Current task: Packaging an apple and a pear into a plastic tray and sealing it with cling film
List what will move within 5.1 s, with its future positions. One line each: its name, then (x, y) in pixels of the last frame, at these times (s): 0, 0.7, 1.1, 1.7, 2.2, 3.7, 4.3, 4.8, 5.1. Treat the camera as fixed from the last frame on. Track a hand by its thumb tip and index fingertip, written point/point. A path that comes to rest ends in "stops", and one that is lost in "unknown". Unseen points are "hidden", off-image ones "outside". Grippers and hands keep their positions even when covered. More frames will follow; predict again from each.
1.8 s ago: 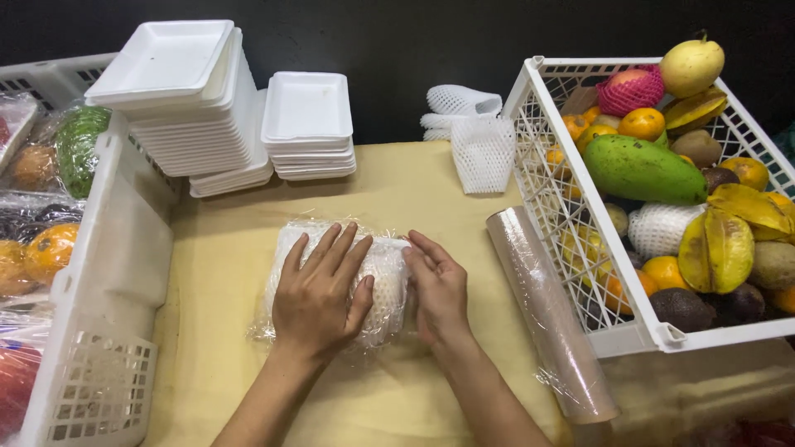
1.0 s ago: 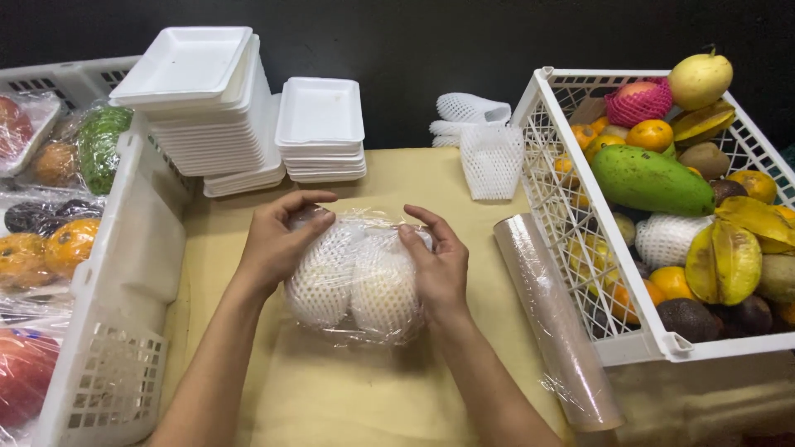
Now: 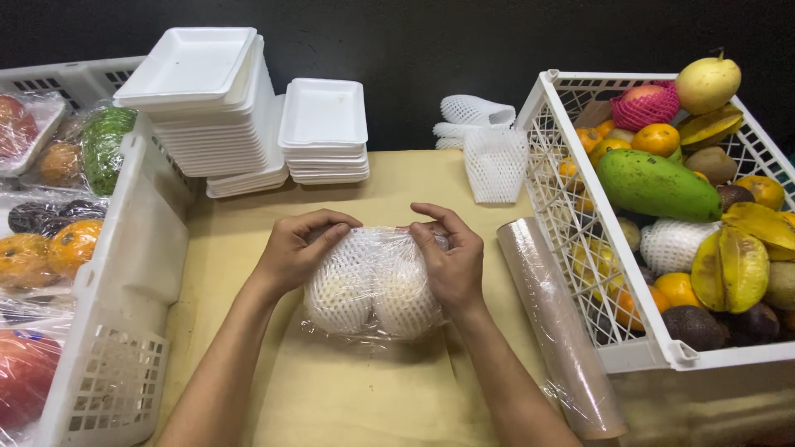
film-wrapped tray of two netted pears: (374, 283) (378, 284) (382, 297) (405, 243) (391, 278) (396, 302) (397, 309) (401, 309) (400, 317)
left hand: (347, 227)/(360, 224) (358, 223)/(358, 231) (404, 218)/(404, 211) (386, 309)/(336, 236) (373, 316)/(363, 247) (383, 273)/(386, 256) (383, 273)/(395, 253) (379, 269)/(396, 237) (375, 278)/(393, 254)
right hand: (415, 224)/(415, 202) (403, 230)/(403, 234) (378, 263)/(380, 198) (447, 237)/(441, 227) (435, 255)/(437, 199) (430, 244)/(434, 240) (447, 254)/(440, 249) (444, 257)/(435, 239) (449, 274)/(437, 242)

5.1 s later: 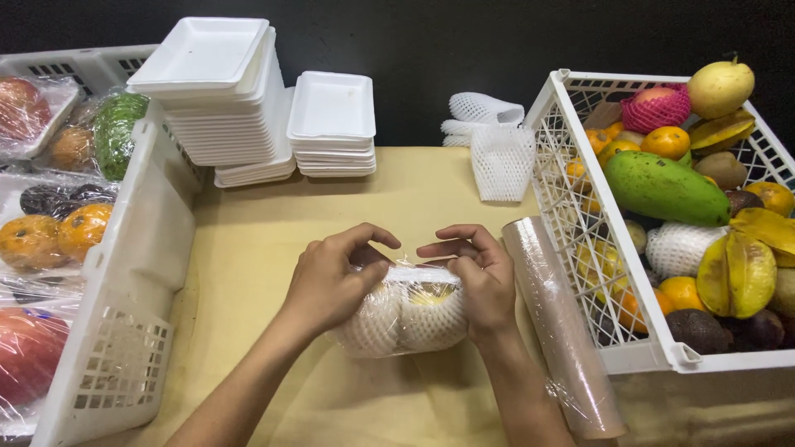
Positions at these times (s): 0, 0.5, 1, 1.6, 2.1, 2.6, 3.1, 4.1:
film-wrapped tray of two netted pears: (401, 309) (401, 317) (410, 315) (405, 317) (347, 289) (169, 254) (32, 211) outside
left hand: (379, 269)/(397, 246) (370, 243)/(389, 230) (412, 367)/(443, 277) (403, 343)/(426, 274) (329, 305)/(321, 235) (66, 298)/(143, 240) outside outside
right hand: (452, 269)/(441, 236) (459, 272)/(438, 245) (459, 264)/(443, 246) (451, 268)/(432, 233) (429, 338)/(447, 226) (265, 374)/(311, 253) (212, 240)/(228, 178) (5, 152)/(52, 108)

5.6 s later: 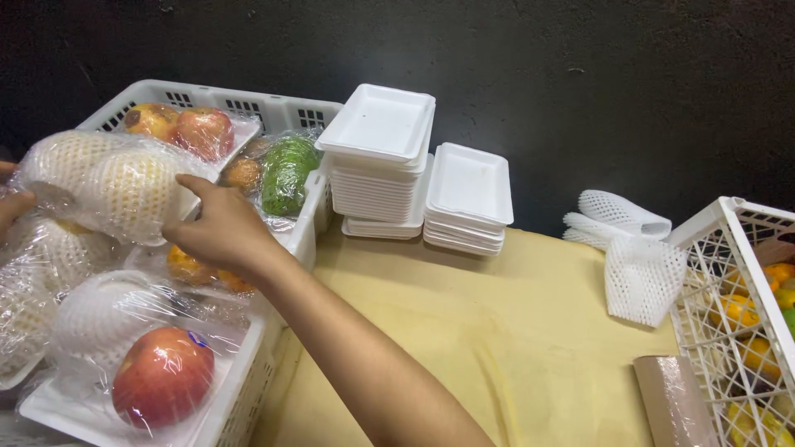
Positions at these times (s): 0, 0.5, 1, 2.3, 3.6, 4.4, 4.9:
film-wrapped tray of two netted pears: (114, 184) (113, 190) (112, 200) (162, 227) stops
white foam tray: (376, 122) (376, 122) (376, 122) (376, 122) (386, 100) (525, 179) (487, 358)
right hand: (157, 232)/(182, 179) (143, 248)/(166, 176) (172, 234)/(174, 188) (317, 247)/(278, 240) (420, 145)/(436, 122) (631, 229)/(614, 200) (553, 326)/(532, 310)

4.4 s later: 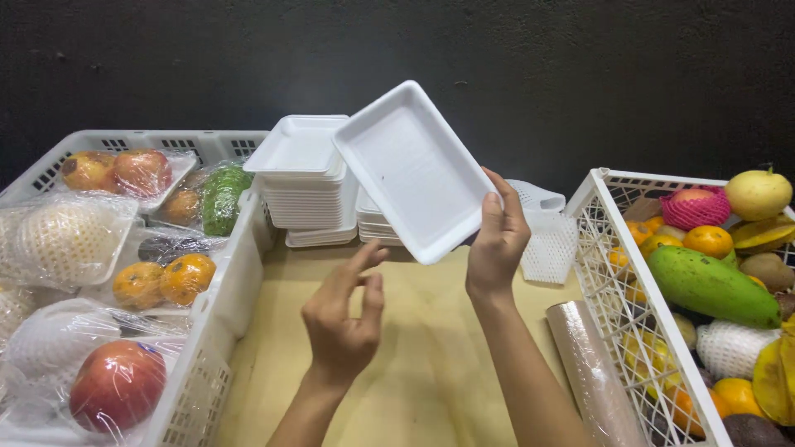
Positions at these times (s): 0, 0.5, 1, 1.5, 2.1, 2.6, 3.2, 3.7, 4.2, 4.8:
white foam tray: (415, 171) (421, 330) (428, 348) stops
red apple in pink foam net: (694, 206) (694, 206) (694, 206) (694, 206) (694, 206) (694, 206) (694, 206) (694, 206) (684, 205) (710, 185)
left hand: (369, 272)/(369, 239) (373, 270)/(379, 252) (384, 300)/(389, 286) (386, 305)/(390, 296) (381, 306)/(390, 295) (383, 301)/(389, 294) (383, 305)/(388, 286) (383, 300)/(377, 268) (383, 300)/(372, 264) (415, 287)/(407, 245)
right hand: (491, 196)/(479, 177) (469, 292)/(453, 283) (473, 314)/(461, 300) (473, 309)/(469, 298) (474, 308)/(470, 299) (467, 379)/(460, 339) (719, 314)/(701, 239) (667, 195)/(745, 157) (656, 208)/(714, 199) (684, 208)/(733, 168)

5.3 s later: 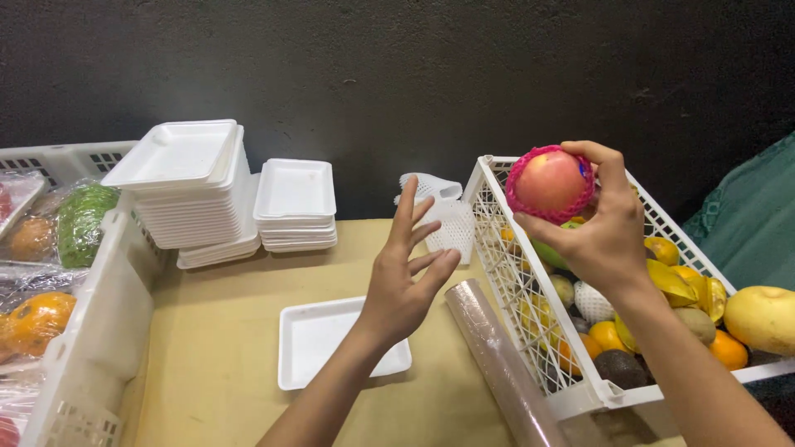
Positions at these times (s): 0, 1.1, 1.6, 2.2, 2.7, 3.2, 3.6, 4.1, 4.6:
red apple in pink foam net: (550, 184) (403, 276) (339, 317) (312, 334) (308, 338) (316, 343) stops
left hand: (454, 252)/(416, 185) (396, 302)/(379, 236) (326, 306)/(331, 281) (323, 369)/(306, 300) (328, 356)/(295, 308) (345, 367)/(302, 302) (336, 378)/(313, 306) (343, 381)/(311, 302) (348, 357)/(333, 300)
right hand: (518, 215)/(567, 151) (401, 311)/(429, 232) (345, 325)/(354, 274) (320, 325)/(328, 298) (316, 325)/(319, 304) (323, 325)/(320, 304) (324, 327)/(322, 304) (332, 325)/(329, 301) (388, 371)/(384, 314)

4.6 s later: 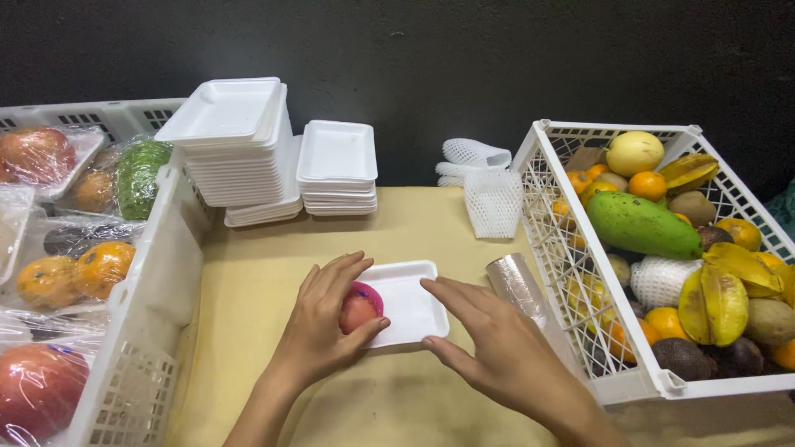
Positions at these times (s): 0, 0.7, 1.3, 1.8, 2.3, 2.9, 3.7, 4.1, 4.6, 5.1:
yellow pear: (634, 153) (634, 153) (634, 153) (634, 150) (675, 116) (632, 65) (469, 109) (468, 160) (452, 173) (401, 217)
white foam net sleeve: (493, 204) (493, 204) (493, 204) (493, 204) (493, 204) (504, 166) (425, 176) (414, 198) (400, 196) (382, 176)
left hand: (385, 322)/(372, 264) (487, 305)/(485, 259) (533, 259)/(528, 214) (519, 212)/(483, 158) (484, 196)/(463, 160) (478, 166)/(479, 136) (390, 188)/(407, 171) (387, 204)/(402, 198) (385, 196)/(394, 190) (371, 190)/(377, 171)
right hand: (427, 340)/(425, 281) (646, 191)/(693, 122) (653, 136)/(739, 74) (615, 168)/(650, 121) (650, 131)/(685, 94) (604, 92)/(669, 32) (445, 148)/(488, 66) (442, 191)/(486, 125) (420, 218)/(480, 126) (386, 271)/(400, 182)

